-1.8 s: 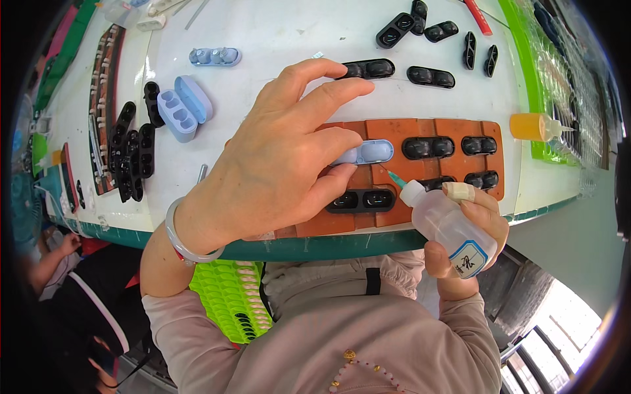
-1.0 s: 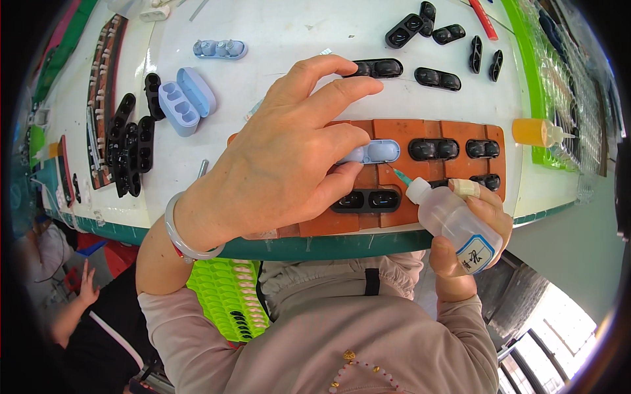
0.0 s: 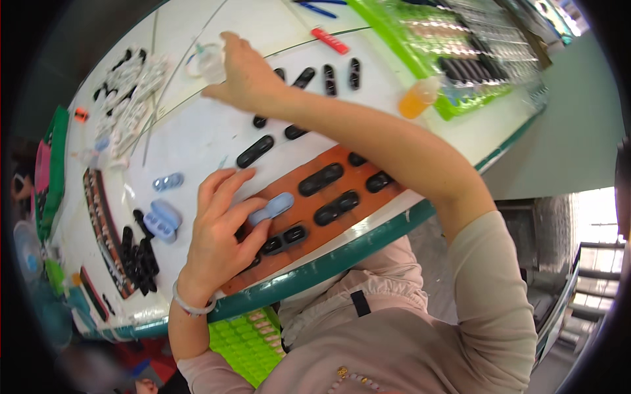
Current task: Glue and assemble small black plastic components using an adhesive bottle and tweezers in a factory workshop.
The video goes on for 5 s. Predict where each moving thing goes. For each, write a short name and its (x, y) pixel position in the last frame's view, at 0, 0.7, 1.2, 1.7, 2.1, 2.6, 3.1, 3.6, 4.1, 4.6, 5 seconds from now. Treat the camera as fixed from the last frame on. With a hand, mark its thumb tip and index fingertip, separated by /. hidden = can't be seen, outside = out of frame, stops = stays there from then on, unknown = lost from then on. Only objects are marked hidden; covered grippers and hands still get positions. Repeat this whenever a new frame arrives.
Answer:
clear glue bottle with green needle: (210, 62) (206, 78) stops
yellow liquid squeeze bottle: (419, 98) (432, 85) (398, 156) (340, 206) (337, 206) (334, 206) (362, 160) (392, 81) (392, 72) (389, 86) (389, 86)
light blue oval plastic insert: (271, 209) (270, 208) (272, 209) (279, 207) (284, 205) (286, 205) (276, 207) (268, 214) (219, 235) (109, 349) (89, 317)
left hand: (259, 226)/(262, 206) (264, 219)/(264, 205) (263, 224)/(266, 205) (266, 223)/(267, 203) (270, 220)/(268, 203) (270, 219)/(267, 203) (268, 220)/(263, 205) (268, 210)/(257, 208) (231, 227)/(223, 213) (112, 323)/(118, 318) (95, 288)/(104, 291)
right hand: (204, 95)/(223, 39) (423, 98)/(428, 70) (440, 149)/(406, 123) (352, 225)/(355, 176) (357, 220)/(358, 175) (356, 218)/(357, 175) (410, 163)/(412, 119) (391, 81)/(404, 53) (382, 83)/(392, 55) (424, 73)/(451, 45) (422, 64)/(433, 27)

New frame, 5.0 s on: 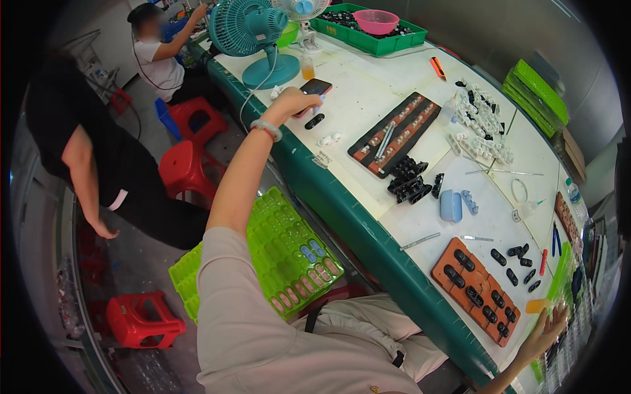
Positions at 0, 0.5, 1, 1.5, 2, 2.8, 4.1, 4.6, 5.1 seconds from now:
light blue oval plastic insert: (319, 99) (351, 108) (353, 119) stops
left hand: (318, 102)/(311, 111) (346, 111)/(335, 108) (340, 103)/(338, 102) (432, 167)/(442, 159) (449, 232)/(483, 247) (492, 354)/(524, 320) (450, 298)/(462, 279) (459, 300)/(477, 282) (453, 297)/(468, 283)
right hand: (550, 313)/(567, 305) (544, 331)/(557, 321) (541, 333)/(551, 324) (510, 328)/(524, 316) (469, 329)/(490, 305) (508, 355)/(523, 312) (465, 306)/(478, 291) (479, 304)/(479, 290) (470, 308)/(479, 297)

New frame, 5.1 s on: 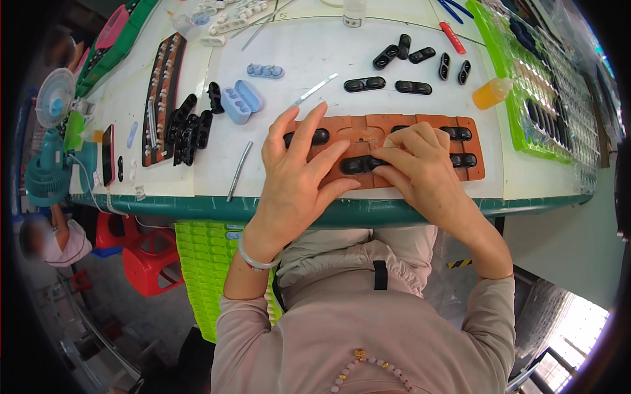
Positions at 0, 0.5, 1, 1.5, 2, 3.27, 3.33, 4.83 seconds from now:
black oval plastic insert: (365, 84) (365, 84) (365, 84) (365, 84) (364, 86) (358, 140) stops
left hand: (346, 182)/(344, 155) (340, 180)/(344, 163) (370, 187)/(372, 169) (295, 138)/(288, 120) (262, 186)/(236, 156) (306, 146)/(310, 131) (304, 148)/(308, 136) (354, 63)/(337, 36)
right hand: (383, 174)/(380, 155) (377, 182)/(373, 157) (487, 172)/(495, 158) (476, 160)/(479, 142) (375, 95)/(369, 84) (368, 147)/(367, 132) (366, 147)/(365, 132) (438, 169)/(442, 146)

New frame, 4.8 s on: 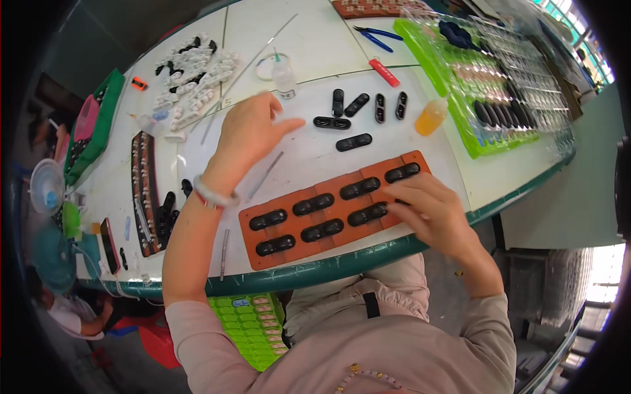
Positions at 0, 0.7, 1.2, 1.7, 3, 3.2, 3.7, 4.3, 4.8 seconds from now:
clear glue bottle with green needle: (284, 79) (361, 151) (438, 157) (326, 265) (348, 250) (337, 246) (347, 243) (361, 234) (384, 231)
left hand: (293, 130)/(273, 107) (382, 182)/(376, 142) (230, 201)/(233, 186) (255, 228)/(265, 217) (260, 221)/(267, 203) (264, 222)/(275, 199) (262, 222)/(274, 204) (252, 227)/(278, 204) (290, 204)/(312, 177)
right hand: (391, 209)/(386, 190) (455, 159)/(379, 142) (470, 158)/(428, 139) (311, 296)/(321, 244) (334, 272)/(363, 222) (321, 266)/(341, 225) (331, 260)/(354, 215) (338, 251)/(367, 207) (360, 250)/(389, 205)

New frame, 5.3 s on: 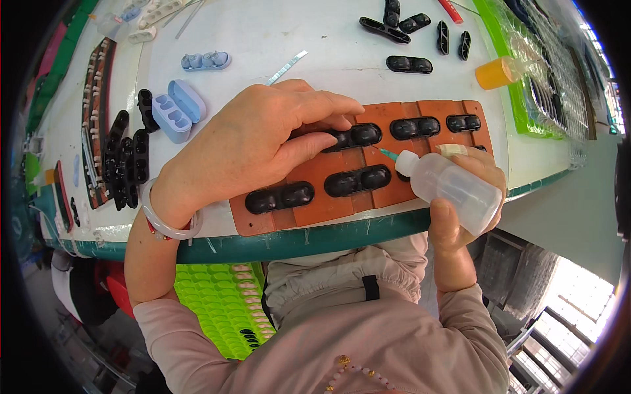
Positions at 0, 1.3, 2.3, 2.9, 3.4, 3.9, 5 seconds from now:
clear glue bottle with green needle: (454, 190) (505, 184) (507, 173) (516, 173) (512, 168) (532, 171) (512, 213)
left hand: (322, 139)/(358, 111) (377, 123)/(432, 92) (415, 121)/(469, 98) (422, 119)/(468, 96) (429, 108)/(471, 94) (436, 108)/(467, 94) (424, 107)/(444, 75)
right hand: (409, 200)/(459, 154) (495, 189)/(507, 154) (482, 168)/(512, 146) (503, 166)/(519, 150) (491, 168)/(513, 142) (528, 167)/(527, 146) (519, 238)/(516, 179)

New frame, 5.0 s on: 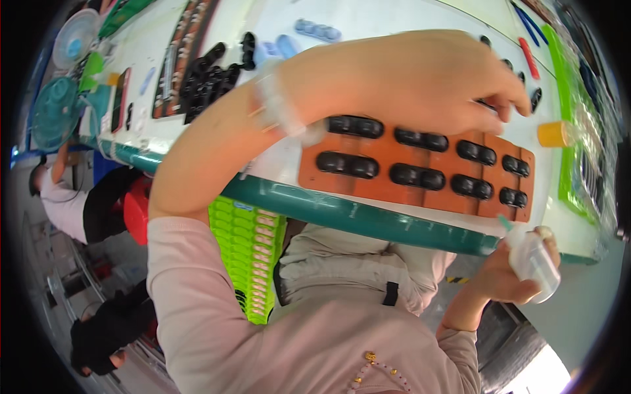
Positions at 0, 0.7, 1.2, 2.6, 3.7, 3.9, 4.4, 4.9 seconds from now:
clear glue bottle with green needle: (531, 264) (404, 236) (437, 247) (484, 255) (505, 250) (503, 247) (528, 254) (515, 249)
left hand: (488, 133)/(510, 112) (319, 205)/(334, 126) (335, 208)/(365, 134) (374, 189)/(429, 145) (412, 205)/(482, 164) (418, 204)/(481, 160) (442, 198)/(499, 165) (441, 204)/(499, 167)
right hand: (530, 288)/(544, 233) (351, 259)/(411, 206) (402, 274)/(452, 217) (435, 269)/(487, 222) (477, 261)/(516, 228) (471, 256)/(514, 223) (521, 263)/(535, 229) (490, 252)/(525, 227)

